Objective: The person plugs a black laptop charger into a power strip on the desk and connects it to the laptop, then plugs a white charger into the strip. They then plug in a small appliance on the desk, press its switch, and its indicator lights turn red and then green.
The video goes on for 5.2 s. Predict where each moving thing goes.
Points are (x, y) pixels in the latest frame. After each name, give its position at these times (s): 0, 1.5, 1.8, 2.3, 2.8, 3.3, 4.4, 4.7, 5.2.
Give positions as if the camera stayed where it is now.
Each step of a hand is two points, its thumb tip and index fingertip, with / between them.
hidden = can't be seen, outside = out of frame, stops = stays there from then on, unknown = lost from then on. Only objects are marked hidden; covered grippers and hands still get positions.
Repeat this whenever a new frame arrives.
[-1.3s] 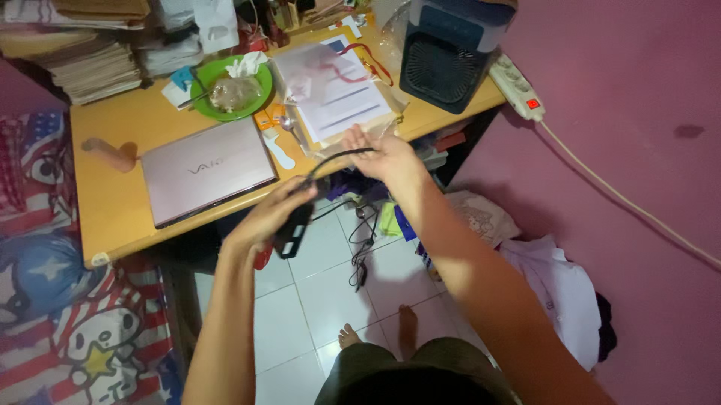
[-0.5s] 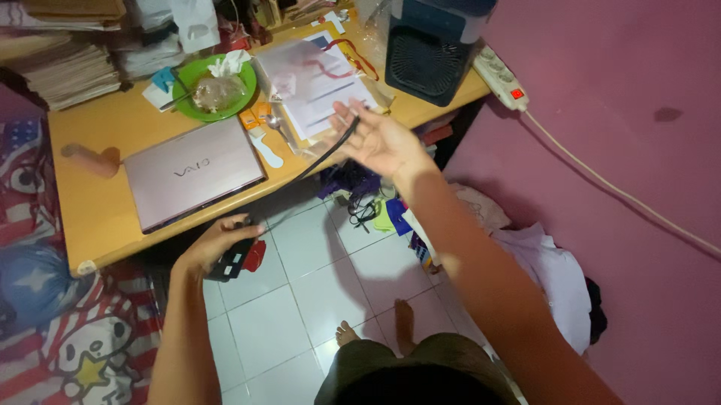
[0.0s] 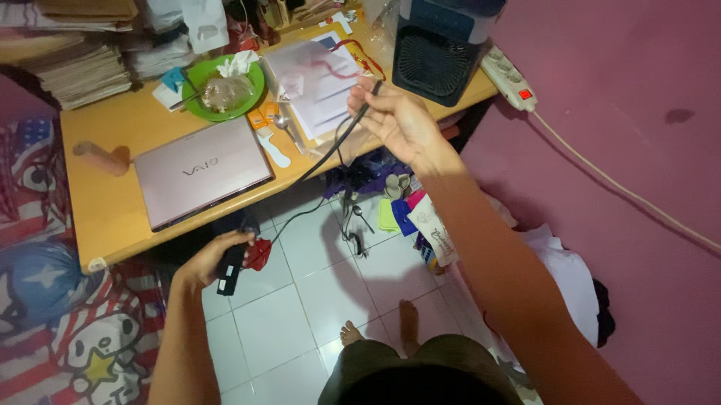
black laptop charger: (231, 268) (205, 264) (236, 210) (295, 195) (334, 168) (391, 143) (475, 115) stops
left hand: (252, 234)/(250, 245) (176, 239)/(188, 233) (228, 188)/(244, 188) (310, 202)/(306, 193) (343, 180)/(340, 162) (403, 154)/(402, 135) (490, 120)/(481, 99) (495, 111)/(484, 96) (495, 116)/(483, 107)
right hand: (374, 95)/(363, 84) (444, 57)/(439, 39) (384, 79)/(381, 50) (411, 140)/(406, 121) (445, 123)/(447, 115) (511, 101)/(515, 99) (533, 82)/(537, 79) stops

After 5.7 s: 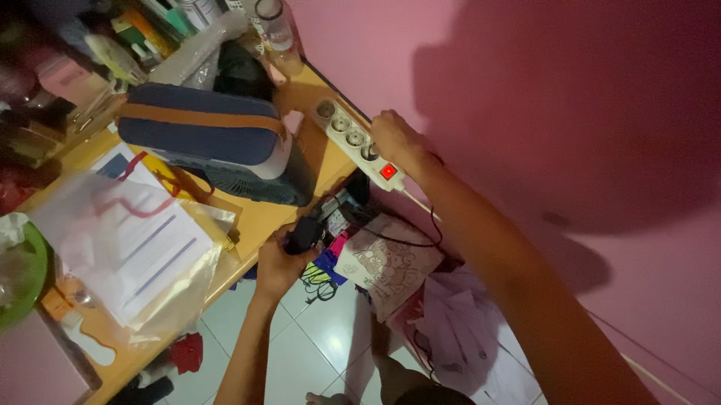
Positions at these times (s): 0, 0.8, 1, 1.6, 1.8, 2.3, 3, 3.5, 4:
left hand: (320, 248)/(309, 232) (320, 248)/(305, 226) (319, 250)/(304, 229) (319, 251)/(308, 231) (320, 252)/(308, 231) (319, 254)/(306, 238) (322, 253)/(310, 234) (322, 253)/(309, 232) (312, 258)/(285, 220)
right hand: (376, 150)/(379, 140) (367, 143)/(365, 139) (368, 144)/(367, 138) (379, 148)/(374, 136) (371, 137)/(366, 125) (363, 122)/(357, 113) (370, 132)/(366, 116) (381, 135)/(374, 121) (321, 243)/(287, 204)

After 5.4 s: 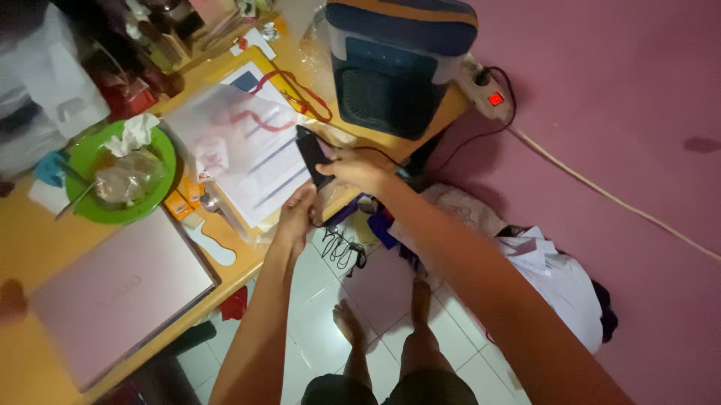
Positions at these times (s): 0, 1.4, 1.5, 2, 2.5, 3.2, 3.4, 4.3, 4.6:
black laptop charger: (315, 159) (291, 158) (295, 151) (299, 151) (290, 155) (298, 161) (302, 159) (288, 162) (298, 176)
left hand: (312, 188)/(319, 184) (290, 204)/(291, 201) (282, 213)/(284, 208) (264, 291)/(268, 288) (260, 341)/(256, 338) (251, 323)/(248, 305) (239, 327)/(243, 314) (213, 374)/(206, 359) (178, 393)/(183, 377)
right hand: (316, 167)/(326, 161) (309, 241)/(311, 245) (309, 240)/(309, 247) (308, 239)/(303, 246) (272, 279)/(280, 264) (237, 324)/(248, 334) (260, 319)/(271, 321) (154, 389)/(163, 393) (171, 372)/(149, 379)

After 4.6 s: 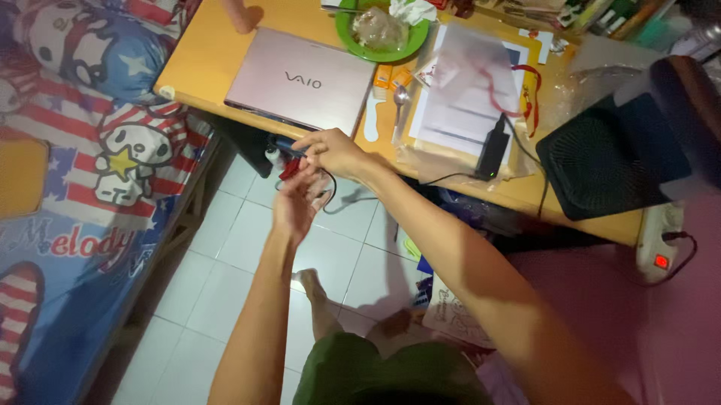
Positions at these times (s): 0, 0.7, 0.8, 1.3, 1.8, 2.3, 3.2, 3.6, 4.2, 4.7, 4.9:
black laptop charger: (491, 154) hidden hidden hidden hidden (452, 317) (452, 317) (449, 321) (474, 330) (506, 342) (525, 349)
white power strip with red switch: (660, 239) (660, 239) (660, 239) (556, 307) (481, 357) (480, 358) (465, 354) (464, 350) (513, 331) (564, 310) (592, 292)
left hand: (301, 176)/(310, 172) (363, 211)/(374, 203) (384, 204)/(396, 198) (429, 201)/(435, 198) (469, 290)/(467, 292) (466, 346)/(464, 346) (431, 369)/(437, 367) (439, 355)/(436, 357) (516, 349)/(515, 346) (587, 331)/(586, 330) (621, 310)/(616, 315)
right hand: (311, 161)/(296, 150) (458, 196)/(494, 169) (466, 196)/(496, 170) (538, 345)/(582, 348) (497, 383)/(527, 382) outside/(510, 403) (479, 386)/(492, 393) (478, 387)/(487, 393) outside (592, 402)/(592, 391) (629, 399)/(629, 387)

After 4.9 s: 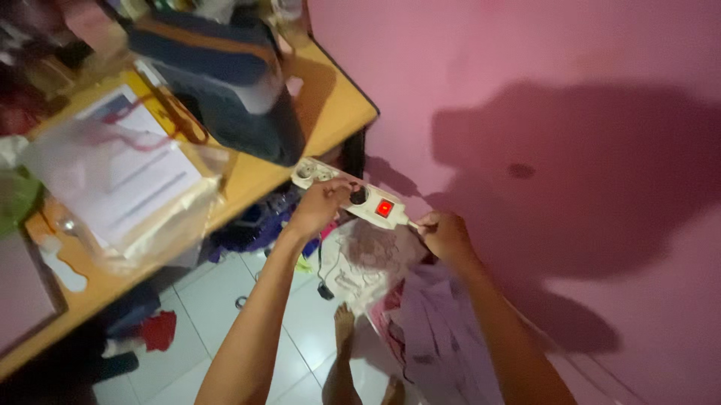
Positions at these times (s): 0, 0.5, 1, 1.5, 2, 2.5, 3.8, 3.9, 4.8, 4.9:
black laptop charger: (326, 290) (327, 212) (330, 208) (327, 210) (335, 177) (333, 176) (323, 249) (319, 250) (283, 263) (276, 258)
white power strip with red switch: (349, 192) (362, 116) (356, 92) (361, 105) (352, 105) (359, 111) stops
left hand: (346, 193)/(355, 196) (365, 121)/(374, 126) (354, 88)/(363, 90) (361, 104)/(363, 111) (353, 105)/(357, 111) (325, 144)/(346, 155) (283, 190)/(296, 186) (295, 220)/(301, 204) (260, 249)/(265, 252) (248, 245)/(255, 245)
right hand: (426, 230)/(420, 222) (427, 174)/(428, 173) (405, 143)/(401, 136) (404, 161)/(409, 161) (327, 179)/(329, 173) (332, 166)/(336, 166) (300, 212)/(300, 215) (295, 205)/(295, 211) (286, 270)/(282, 230) (290, 277)/(282, 245)

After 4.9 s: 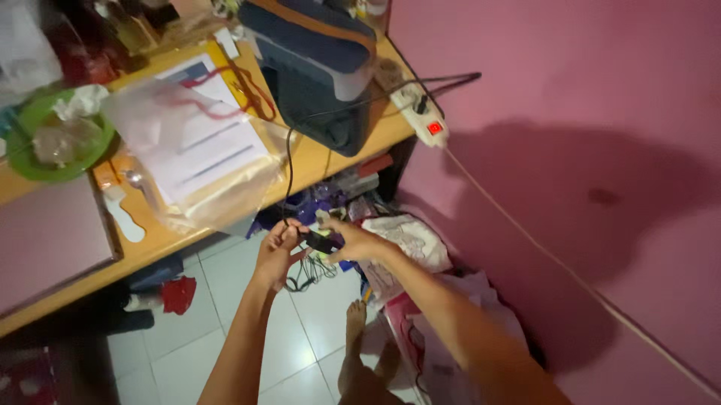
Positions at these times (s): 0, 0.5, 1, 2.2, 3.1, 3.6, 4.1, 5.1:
black laptop charger: (320, 242) (300, 214) (273, 182) (188, 148) (176, 137) (196, 140) (200, 138) (147, 138)
left hand: (293, 227)/(299, 227) (255, 207)/(276, 202) (243, 191)/(262, 184) (171, 192)/(173, 192) (180, 189)/(170, 173) (194, 191)/(190, 176) (167, 255)/(172, 254) (152, 282)/(163, 279)
right hand: (329, 263)/(322, 231) (309, 227)/(305, 219) (283, 187)/(287, 179) (196, 152)/(203, 154) (188, 154)/(174, 121) (224, 255)/(227, 231) (231, 253)/(233, 251) (189, 297)/(173, 288)

